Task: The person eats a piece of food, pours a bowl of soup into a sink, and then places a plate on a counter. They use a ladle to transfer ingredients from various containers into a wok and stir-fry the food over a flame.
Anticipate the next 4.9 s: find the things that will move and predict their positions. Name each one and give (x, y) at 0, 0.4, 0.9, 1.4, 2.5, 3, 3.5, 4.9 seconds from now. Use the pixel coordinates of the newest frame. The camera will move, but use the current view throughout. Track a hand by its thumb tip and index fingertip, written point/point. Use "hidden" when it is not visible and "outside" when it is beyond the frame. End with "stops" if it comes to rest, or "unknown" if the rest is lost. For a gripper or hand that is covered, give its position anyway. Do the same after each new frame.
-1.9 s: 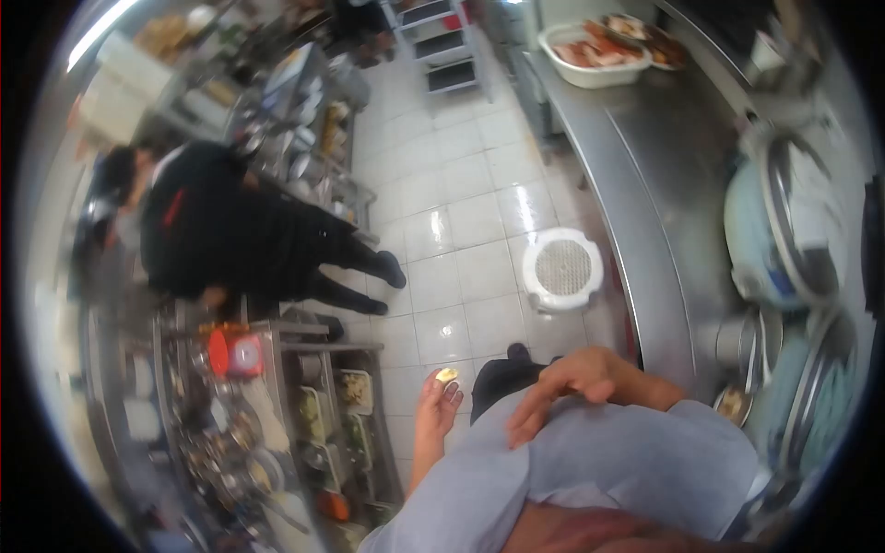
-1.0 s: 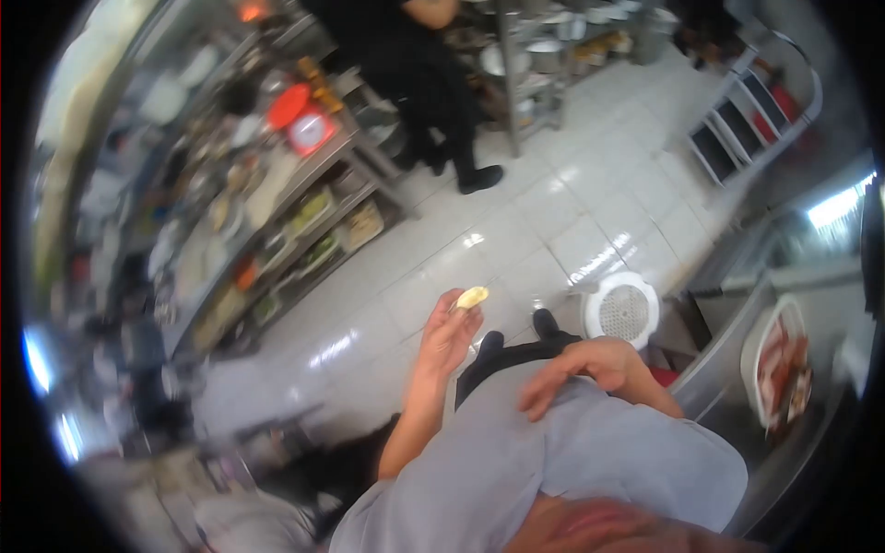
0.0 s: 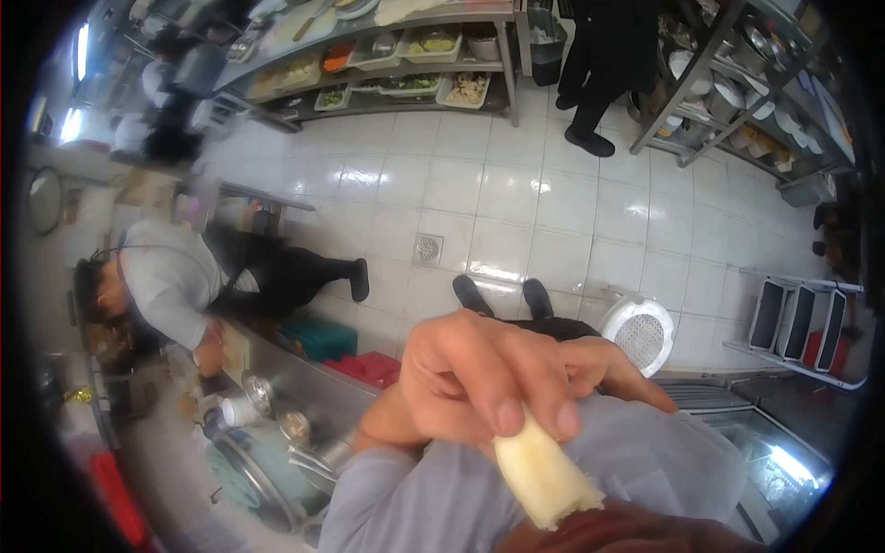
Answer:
pale yellow piece of food: (542, 473) outside (479, 397) (465, 353) (464, 351) (468, 354) (466, 353) outside
left hand: (495, 462)/(503, 419) outside (467, 396)/(466, 369) (456, 356)/(460, 347) (456, 353)/(456, 341) (460, 356)/(459, 342) (459, 358)/(460, 344) (696, 551)/(720, 531)
right hand: (595, 395)/(499, 396) (575, 432)/(491, 423) (532, 416)/(496, 391) (604, 446)/(503, 446) (594, 453)/(493, 439) (609, 449)/(499, 443) (623, 442)/(502, 451) (598, 340)/(598, 336)

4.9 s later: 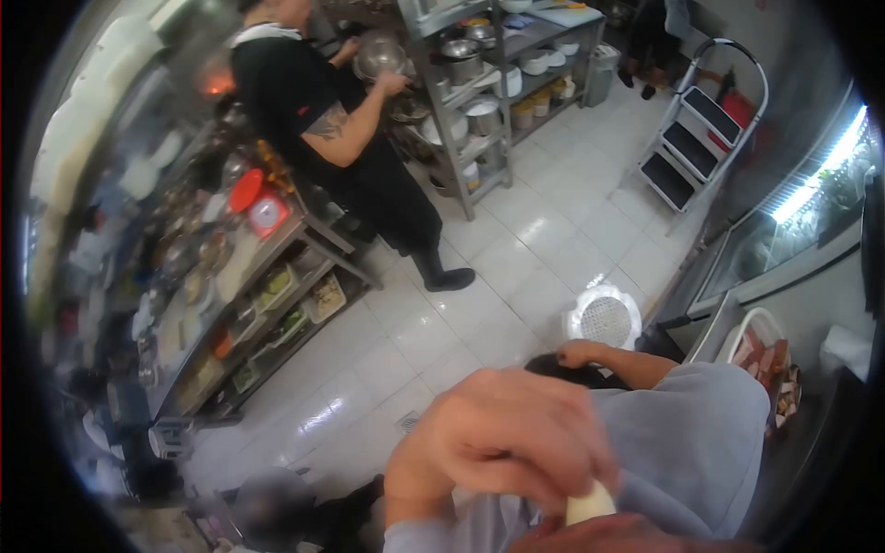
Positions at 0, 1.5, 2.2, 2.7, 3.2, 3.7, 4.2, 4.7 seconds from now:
white bowl of vegetable soup: hidden (514, 6) (513, 2) outside (543, 16) (532, 44) (464, 68) (353, 98)
left hand: (551, 508)/(577, 481) (417, 82)/(425, 81) (544, 103)/(547, 113) (539, 48)/(536, 60) (536, 48)/(536, 56) (532, 82)/(524, 93) (487, 116)/(484, 127) (378, 131)/(380, 148)
right hand: (565, 367)/(564, 364) (587, 165)/(589, 171) (522, 19)/(520, 23) (536, 18)/(529, 20) (556, 30)/(542, 33) (527, 52)/(515, 70) (473, 72)/(454, 90) (378, 102)/(366, 119)

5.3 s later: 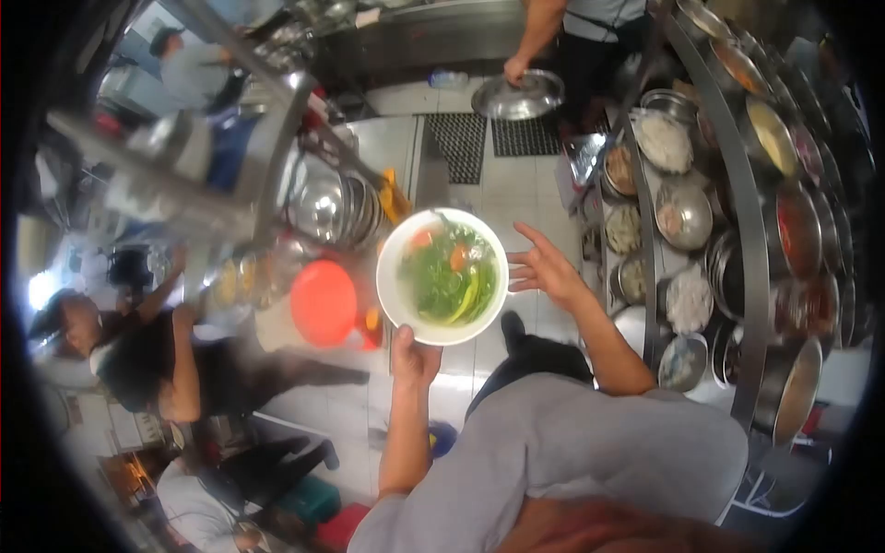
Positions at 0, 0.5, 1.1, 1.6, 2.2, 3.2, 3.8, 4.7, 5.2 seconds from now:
white bowl of vegetable soup: (442, 276) (437, 123) (444, 28) (386, 21) (313, 47) (254, 95) (241, 108) (236, 107) (233, 100)
small metal spoon: hidden hidden hidden hidden hidden hidden (234, 118) (225, 103) (248, 90)
left hand: (409, 330)/(419, 288) (407, 168)/(421, 157) (422, 45)/(429, 52) (381, 47)/(389, 55) (316, 69)/(323, 75) (266, 105)/(272, 117) (251, 117)/(257, 127) (244, 117)/(251, 122) (238, 110)/(246, 115)
right hand: (530, 247)/(518, 227) (548, 188)/(554, 190) (543, 132)/(548, 137) (492, 42)/(494, 47) (466, 40)/(469, 41) (241, 109)/(240, 111) (228, 107)/(232, 110) (220, 89)/(223, 94) (246, 79)/(246, 86)

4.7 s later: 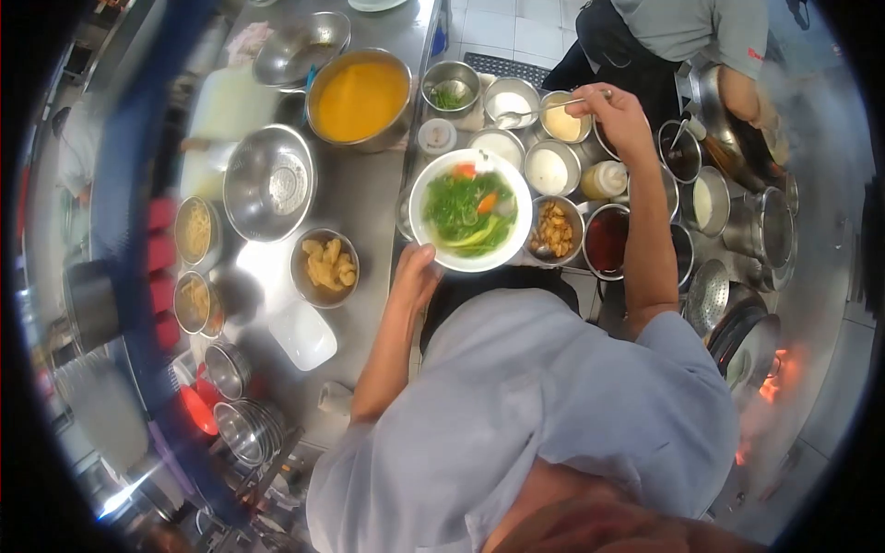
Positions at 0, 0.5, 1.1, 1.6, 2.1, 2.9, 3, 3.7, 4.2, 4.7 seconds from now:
white bowl of vegetable soup: (470, 210) (473, 219) (506, 312) (474, 314) (441, 280) (387, 249) (387, 248) (369, 235) (372, 226) hidden
small metal spoon: (542, 108) (550, 202) (520, 186) hidden hidden hidden hidden hidden hidden hidden
white mug: hidden hidden hidden hidden (370, 248) (364, 288) (364, 286) (339, 265) hidden hidden
left hand: (427, 246)/(444, 229) (429, 255)/(447, 234) (462, 356)/(457, 345) (393, 300)/(394, 301) (376, 260)/(375, 258) (388, 308)/(379, 305) (377, 295)/(367, 290) (354, 267)/(343, 263) (376, 279)/(370, 268) (381, 277)/(368, 264)
right hand: (587, 91)/(572, 97) (575, 214)/(569, 188) (550, 327)/(542, 286) (498, 322)/(495, 294) (463, 287)/(460, 265) (402, 255)/(402, 237) (400, 251)/(401, 233) (379, 232)/(383, 221) (377, 252)/(380, 243) (480, 309)/(481, 301)

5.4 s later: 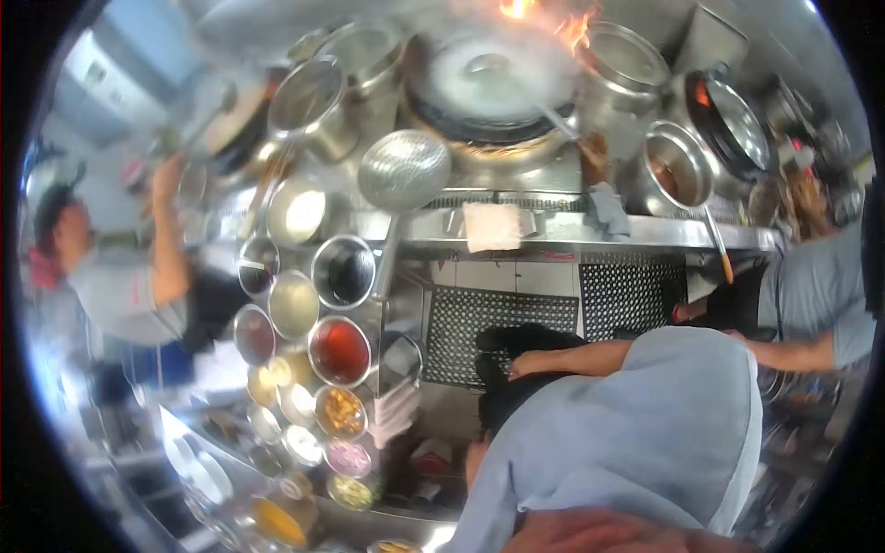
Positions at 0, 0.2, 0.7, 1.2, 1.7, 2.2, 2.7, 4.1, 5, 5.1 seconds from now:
long metal wok ladle: (536, 106) (536, 106) (542, 124) (543, 123) (543, 123) (543, 123) (548, 143) hidden hidden hidden
left hand: (486, 433)/(481, 434) (481, 428)/(476, 428) (558, 353)/(553, 356) (614, 328)/(628, 340) (553, 322)/(580, 343) (505, 322)/(540, 333) (522, 299)/(528, 309) (701, 394)/(700, 396) (705, 504)/(704, 496) (703, 503)/(702, 496)
right hand: (512, 382)/(513, 379) (525, 309)/(526, 297) (591, 174)/(590, 143) (679, 291)/(669, 304) (589, 329)/(584, 329) (561, 174)/(572, 161) (586, 209)/(599, 190) (635, 502)/(636, 498) outside unknown

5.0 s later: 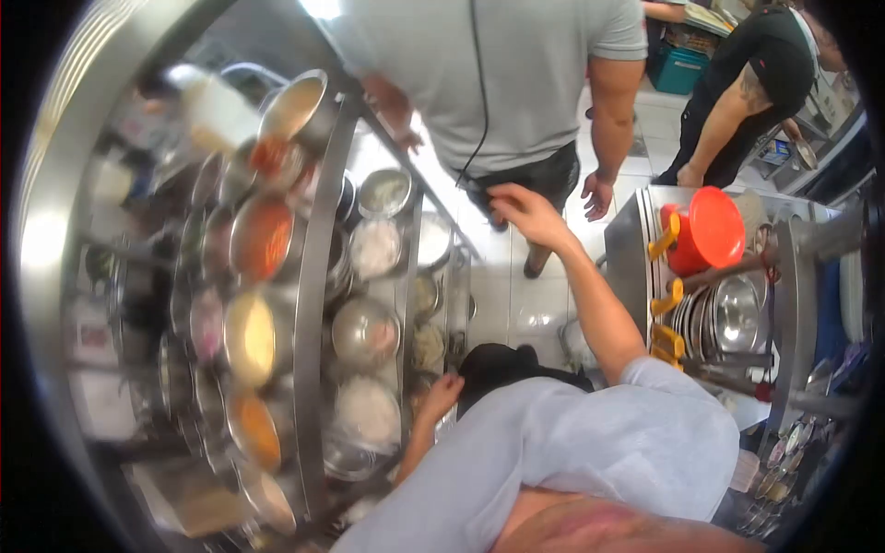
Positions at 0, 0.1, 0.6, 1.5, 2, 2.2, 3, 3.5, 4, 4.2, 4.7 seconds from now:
white oval plate: hidden hidden hidden hidden (302, 246) (316, 266) (330, 183) (355, 92) (469, 137) (500, 174) (539, 302)
left hand: (463, 380)/(460, 382) (459, 369)/(455, 369) (456, 242)/(447, 242) (423, 182)/(430, 192) (428, 184)/(436, 190) (426, 183)/(435, 186) (498, 202)/(493, 208) (528, 194)/(521, 196) (548, 184)/(547, 197) (550, 183)/(552, 189) (588, 216)/(572, 216)
right hand: (502, 209)/(497, 197) (460, 144)/(452, 133) (416, 71)/(406, 76) (344, 140)/(349, 145) (308, 245)/(313, 241) (319, 266)/(317, 263) (343, 170)/(340, 174) (375, 91)/(372, 96) (460, 115)/(458, 129) (481, 154)/(480, 169) (518, 283)/(511, 296)

